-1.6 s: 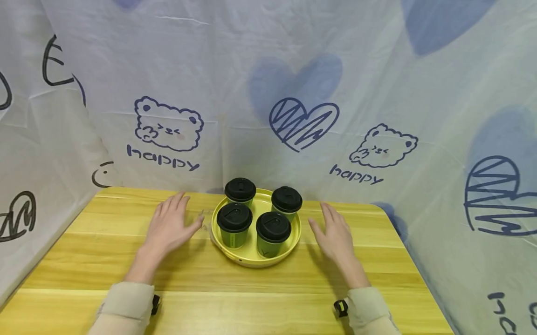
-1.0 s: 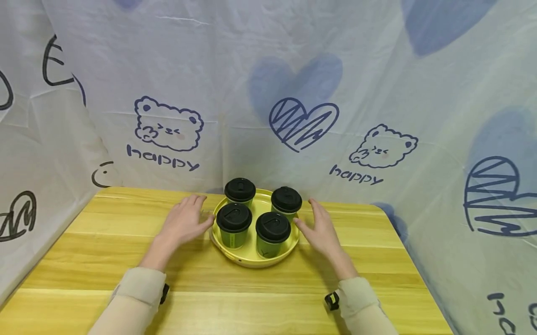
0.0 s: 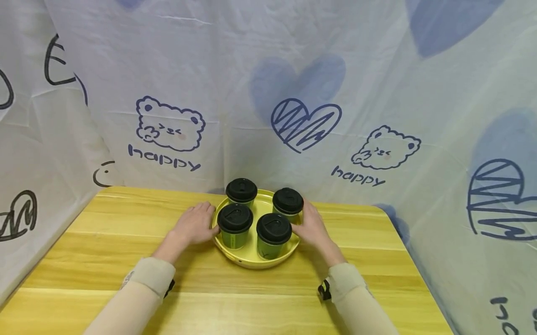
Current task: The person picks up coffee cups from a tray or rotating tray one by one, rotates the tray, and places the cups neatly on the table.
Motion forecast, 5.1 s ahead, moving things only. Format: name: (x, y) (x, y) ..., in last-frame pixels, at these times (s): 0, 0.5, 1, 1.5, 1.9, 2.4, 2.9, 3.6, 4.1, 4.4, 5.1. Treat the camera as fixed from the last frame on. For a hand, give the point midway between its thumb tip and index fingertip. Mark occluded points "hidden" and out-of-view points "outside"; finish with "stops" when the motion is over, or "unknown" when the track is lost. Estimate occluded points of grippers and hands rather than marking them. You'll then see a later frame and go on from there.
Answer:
green paper cup with black lid: (287, 206) (287, 206) (286, 205) (288, 203) (293, 199) (307, 195) (329, 196) (360, 205) (377, 211) (382, 213) (385, 216)
right hand: (288, 206) (284, 206) (284, 206) (285, 205) (288, 201) (301, 195) (322, 195) (351, 204) (369, 211) (374, 212) (376, 214)

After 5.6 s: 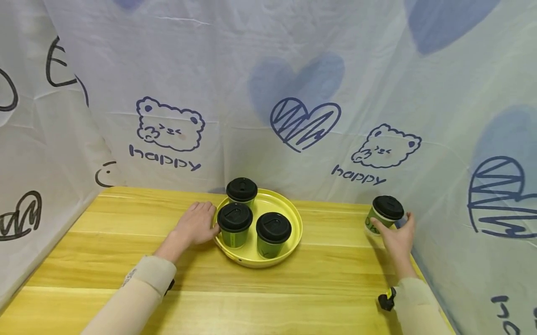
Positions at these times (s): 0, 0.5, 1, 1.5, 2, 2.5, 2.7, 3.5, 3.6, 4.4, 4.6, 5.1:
green paper cup with black lid: (273, 234) (273, 234) (273, 234) (273, 234) (273, 234) (273, 234) (273, 234) (270, 234) (270, 235) (266, 235) (265, 236) (261, 236)
left hand: (217, 215) (217, 216) (217, 215) (218, 215) (217, 215) (218, 215) (218, 215) (211, 206) (209, 206) (216, 220) stops
right hand: (385, 212) (380, 201) (356, 195) (331, 202) (313, 209) (300, 215) (299, 217) (298, 220) (298, 220) (298, 225) (297, 226) (299, 220)

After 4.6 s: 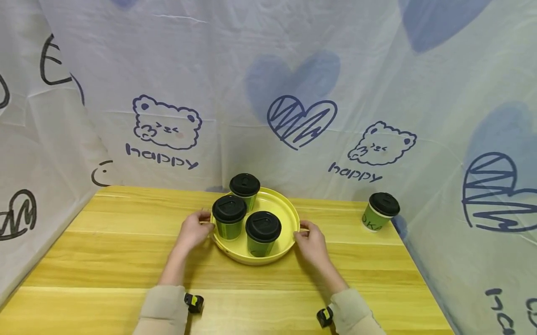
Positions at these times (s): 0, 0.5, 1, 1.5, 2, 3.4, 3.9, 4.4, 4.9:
green paper cup with black lid: (245, 191) (247, 190) (250, 190) (253, 190) (256, 190) (265, 192) (268, 193) (270, 195) (273, 196)
green paper cup with black lid: (229, 217) (229, 214) (228, 211) (228, 209) (228, 206) (233, 194) (236, 193) (238, 191) (241, 190)
green paper cup with black lid: (263, 234) (259, 234) (256, 234) (252, 234) (248, 233) (237, 227) (234, 225) (233, 222) (231, 219)
left hand: (214, 217) (213, 214) (213, 211) (214, 207) (214, 205) (215, 212) (217, 208) (218, 205) (213, 207)
right hand: (294, 224) (297, 217) (295, 207) (294, 211) (294, 214) (295, 222) (293, 212) (294, 214) (293, 218)

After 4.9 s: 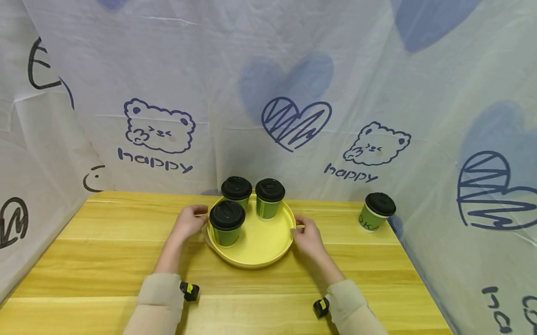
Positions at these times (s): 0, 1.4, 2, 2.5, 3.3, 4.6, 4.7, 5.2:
green paper cup with black lid: (269, 198) (275, 203) (278, 205) (279, 208) (280, 213) stops
green paper cup with black lid: (237, 193) (245, 193) (248, 193) (252, 192) (258, 193) (263, 194) stops
green paper cup with black lid: (227, 222) (224, 214) (224, 211) (225, 208) (228, 203) stops
right hand: (290, 220) (293, 215) (292, 218) (292, 222) (292, 227) (294, 214) (292, 213) (281, 211)

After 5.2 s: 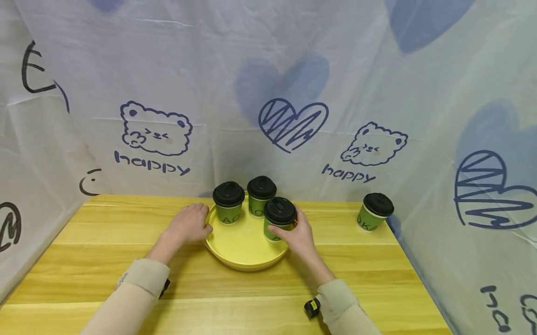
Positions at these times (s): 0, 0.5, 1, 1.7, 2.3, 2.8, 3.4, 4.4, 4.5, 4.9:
green paper cup with black lid: (279, 218) (279, 219) (279, 218) (288, 210) (302, 208) (318, 205) (333, 205) (347, 205) stops
right hand: (280, 213) (277, 215) (276, 215) (284, 207) (297, 205) (312, 202) (326, 202) (342, 203) stops

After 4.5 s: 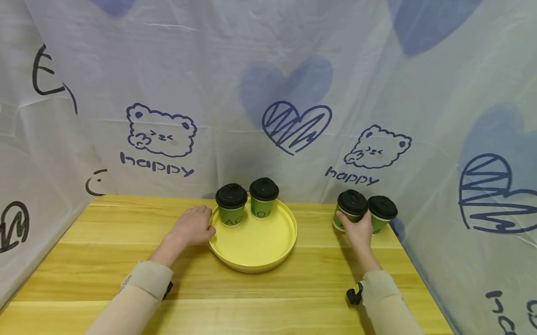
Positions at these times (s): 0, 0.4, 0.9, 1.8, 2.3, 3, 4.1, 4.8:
right hand: (345, 206) (345, 208) (344, 211) (351, 213) (321, 208) (294, 220) (293, 227) (295, 229)

